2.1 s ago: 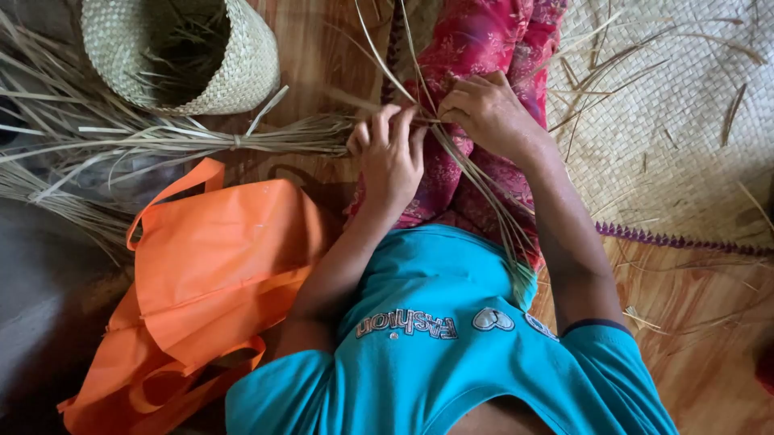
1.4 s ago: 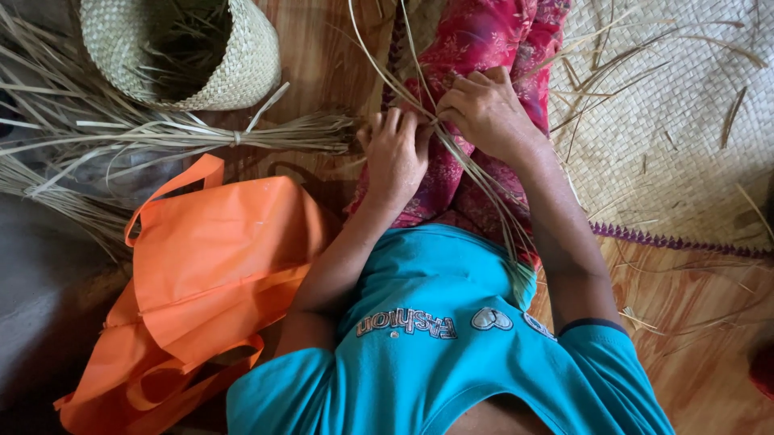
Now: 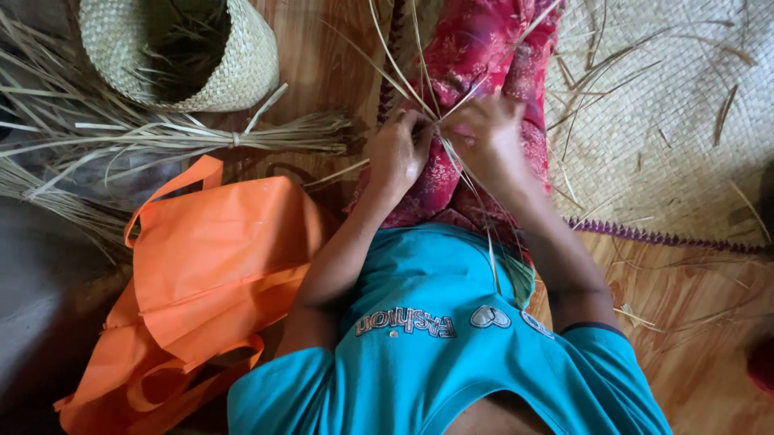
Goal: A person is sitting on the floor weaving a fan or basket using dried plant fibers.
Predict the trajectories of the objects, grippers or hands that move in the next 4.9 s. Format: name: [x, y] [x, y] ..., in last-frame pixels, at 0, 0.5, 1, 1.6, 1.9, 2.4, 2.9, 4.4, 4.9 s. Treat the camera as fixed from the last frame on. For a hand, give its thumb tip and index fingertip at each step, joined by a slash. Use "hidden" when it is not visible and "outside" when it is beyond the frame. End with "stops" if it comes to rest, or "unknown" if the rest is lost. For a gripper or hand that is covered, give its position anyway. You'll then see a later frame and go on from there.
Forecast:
left hand: [433, 130]/[425, 129] [438, 128]/[429, 125] [437, 130]/[431, 121] [433, 128]/[432, 116] [437, 128]/[429, 125] [433, 127]/[431, 126] [437, 123]/[431, 124] [433, 133]/[446, 125] [445, 129]/[445, 126]
right hand: [445, 134]/[442, 126] [437, 131]/[440, 122] [446, 112]/[439, 109] [434, 102]/[438, 98] [450, 112]/[449, 116] [456, 144]/[448, 143] [453, 138]/[457, 125] [446, 137]/[436, 130] [445, 141]/[440, 142]

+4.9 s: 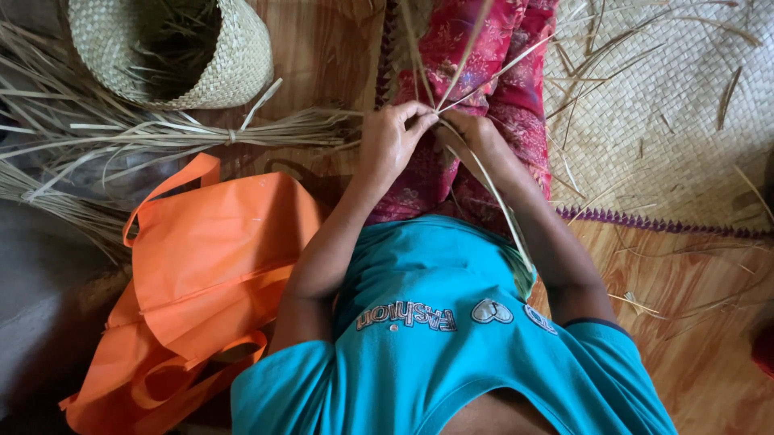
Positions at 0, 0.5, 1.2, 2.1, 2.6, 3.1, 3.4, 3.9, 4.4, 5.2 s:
left hand: [437, 120]/[438, 116] [436, 120]/[435, 113] [459, 117]/[448, 106] [412, 30]/[420, 54] [411, 98]/[399, 99] [437, 120]/[434, 115] [437, 119]/[435, 115] [434, 124]/[431, 117] [424, 120]/[427, 116] [429, 123]/[426, 122]
right hand: [438, 133]/[434, 133] [446, 130]/[438, 126] [451, 129]/[444, 117] [444, 126]/[445, 145] [449, 110]/[446, 126] [452, 113]/[445, 129] [449, 114]/[441, 129] [447, 118]/[439, 135] [442, 123]/[437, 139] [435, 129]/[433, 142]

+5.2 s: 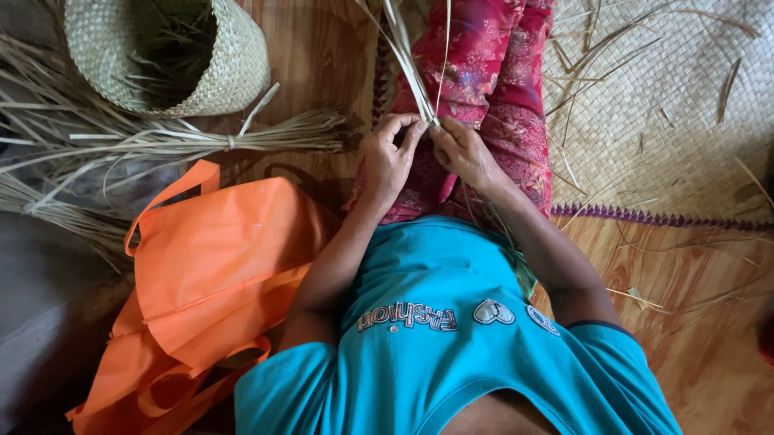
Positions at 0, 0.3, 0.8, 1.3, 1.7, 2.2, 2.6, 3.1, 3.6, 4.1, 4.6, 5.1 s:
bunch of dried fiber strips being woven: [433, 122] [433, 119] [441, 122] [445, 123] [446, 118] [454, 121] [443, 122] [439, 118] [433, 121] stops
single dried fiber strip: hidden hidden hidden hidden hidden [590, 89] [731, 56] [470, 103] [420, 122] [472, 92] [503, 73] [504, 72]
left hand: [427, 124]/[423, 122] [433, 120]/[426, 120] [437, 126]/[434, 126] [443, 129]/[437, 131] [446, 125]/[438, 128] [448, 129]/[442, 128] [437, 135]/[434, 127] [437, 129]/[432, 116] [433, 129]/[418, 132] [410, 128]/[398, 125] [421, 129]/[417, 128] [425, 128]/[417, 126]
right hand: [433, 129]/[431, 142] [468, 195]/[478, 181] [610, 123]/[628, 101] [595, 41]/[600, 36] [560, 60]/[556, 60] [639, 57]/[637, 51] outside [456, 116]/[439, 116] [444, 116]/[443, 110] [438, 118]/[440, 115] [436, 114]/[440, 112] [436, 116]/[438, 107]

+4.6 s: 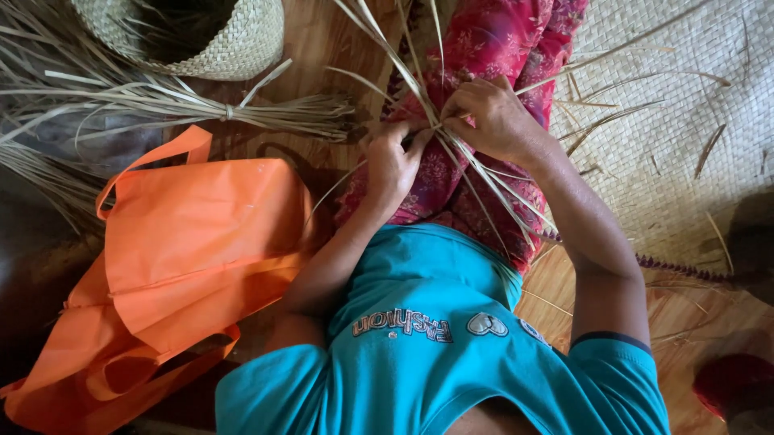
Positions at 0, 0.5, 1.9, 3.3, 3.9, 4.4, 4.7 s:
single dried fiber strip: [520, 92] [521, 91] [496, 76] [502, 66] [505, 82] [508, 78] hidden

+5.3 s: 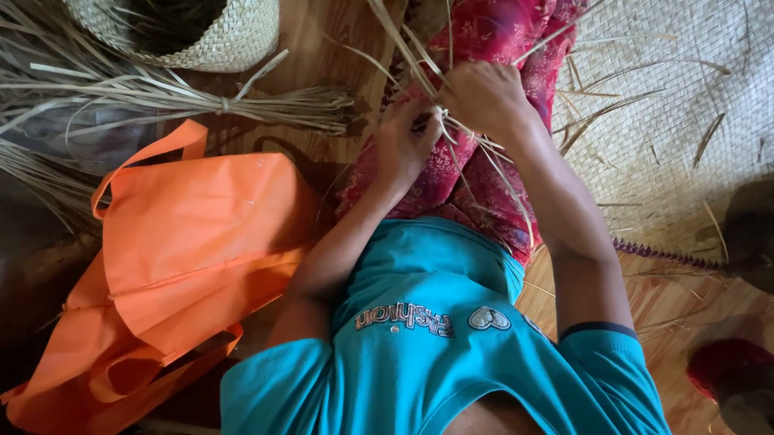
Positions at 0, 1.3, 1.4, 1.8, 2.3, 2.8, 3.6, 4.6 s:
left hand: [436, 122]/[433, 103] [438, 116]/[438, 120] [440, 116]/[437, 117] [441, 115]/[439, 116] [446, 116]/[442, 114] [440, 120]/[436, 114] [438, 123]/[437, 119] [442, 119]/[441, 109]
right hand: [440, 93]/[458, 100] [437, 79]/[441, 63] [436, 81]/[440, 70] [435, 87]/[446, 86] [454, 103]/[462, 89] [458, 99]/[461, 100] [454, 104]/[454, 105] [466, 99]/[460, 98]

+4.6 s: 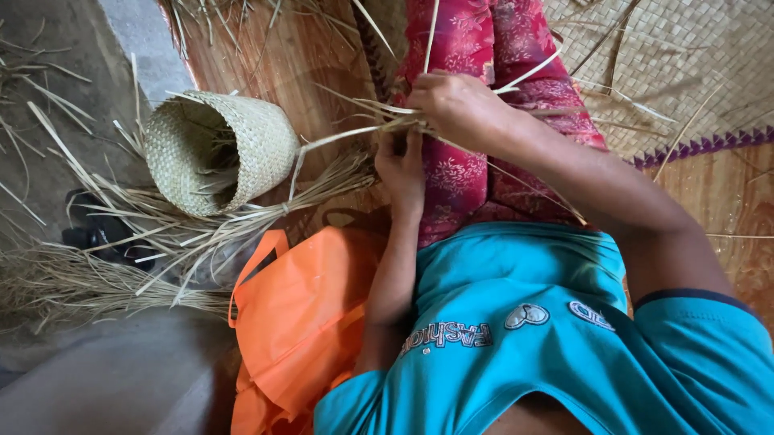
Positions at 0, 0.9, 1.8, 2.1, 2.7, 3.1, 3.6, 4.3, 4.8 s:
left hand: [415, 132]/[413, 124] [418, 131]/[417, 124] [417, 124]/[417, 124] [419, 128]/[419, 126] [422, 130]/[418, 122] [422, 134]/[417, 133] [420, 135]/[421, 125] [421, 135]/[423, 136] [427, 132]/[427, 134]
right hand: [421, 106]/[417, 109] [421, 117]/[411, 110] [435, 170]/[431, 164] [433, 125]/[426, 113] [440, 139]/[449, 118] [429, 116]/[433, 117] [405, 81]/[394, 78] [431, 122]/[441, 122] [438, 149]/[437, 136]

